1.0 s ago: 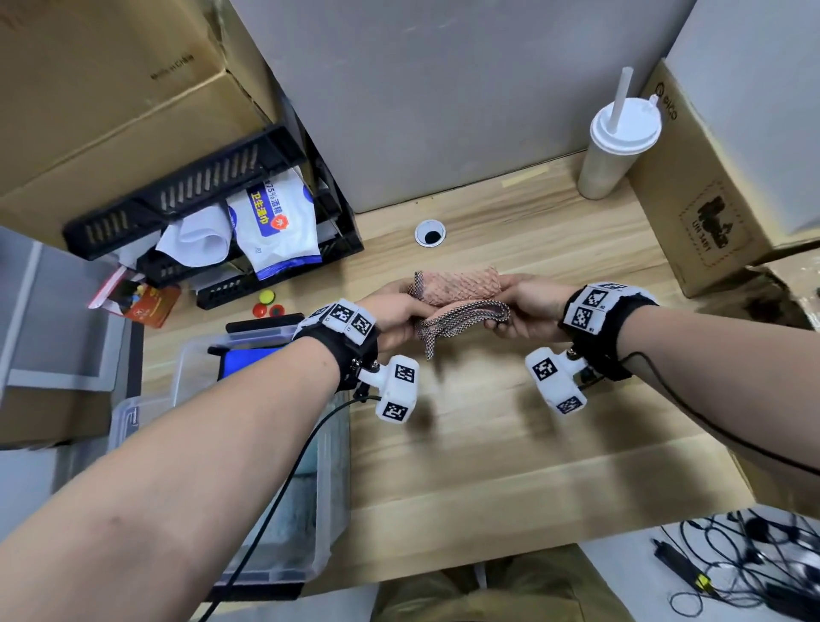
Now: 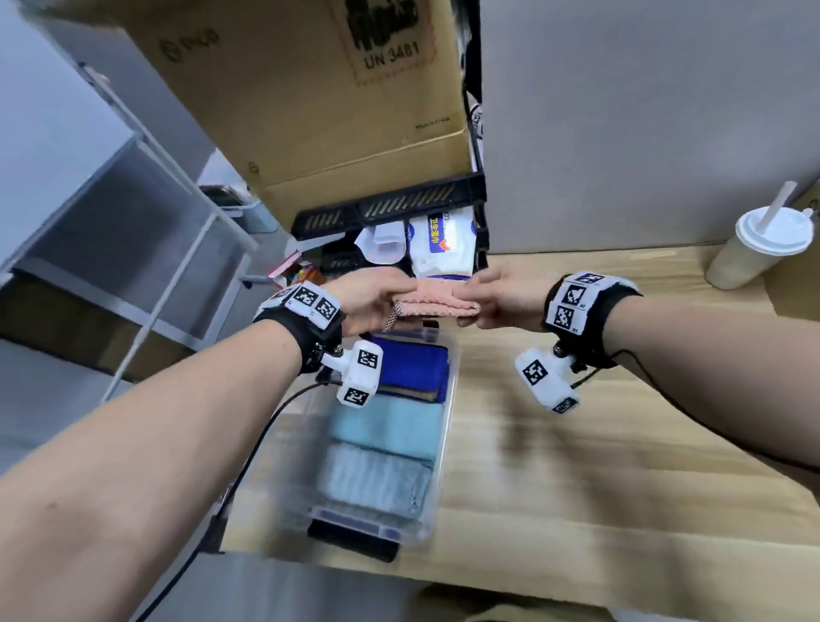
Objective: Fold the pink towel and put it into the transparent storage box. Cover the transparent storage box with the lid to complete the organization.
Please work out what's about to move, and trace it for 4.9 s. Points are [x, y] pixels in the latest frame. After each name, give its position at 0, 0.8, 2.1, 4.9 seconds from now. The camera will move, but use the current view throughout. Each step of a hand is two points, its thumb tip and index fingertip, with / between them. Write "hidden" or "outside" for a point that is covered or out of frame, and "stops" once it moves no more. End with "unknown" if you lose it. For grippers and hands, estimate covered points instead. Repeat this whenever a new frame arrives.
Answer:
pink towel: [436, 300] [375, 391] [378, 409] [382, 409]
transparent box lid: [270, 397] [270, 397] hidden [372, 416]
left hand: [414, 280]/[411, 294] [374, 404]/[354, 369] [348, 376]/[341, 382] [321, 502]/[320, 521]
right hand: [452, 292]/[463, 299] [396, 405]/[394, 379] [355, 387]/[361, 390] [417, 338]/[417, 338]

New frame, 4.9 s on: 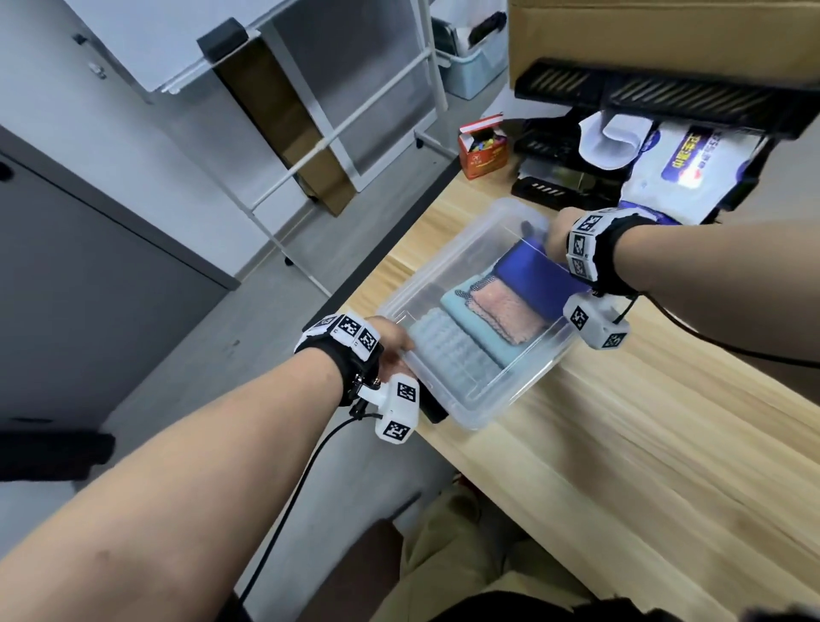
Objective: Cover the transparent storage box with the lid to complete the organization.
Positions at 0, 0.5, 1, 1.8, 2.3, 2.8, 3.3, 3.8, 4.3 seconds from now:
pink towel: [505, 309] [575, 332] [673, 385] [719, 402] stops
transparent storage box: [489, 321] [553, 333] [647, 384] [683, 396] [689, 396] [692, 398] [692, 394] [691, 391] [703, 389]
transparent box lid: [484, 312] [553, 322] [652, 377] [689, 386] [696, 388] [699, 390] [699, 385] [697, 381] [709, 379]
left hand: [410, 349]/[403, 362] [451, 315]/[452, 327] [559, 304]/[544, 309] [623, 292]/[583, 284] [633, 324]/[572, 292] [629, 329]/[580, 318] [615, 323]/[587, 319] [626, 304]/[592, 304] [655, 293]/[621, 285]
right hand: [579, 265]/[581, 264] [664, 307]/[670, 287] [756, 405]/[805, 386] outside outside outside outside outside outside

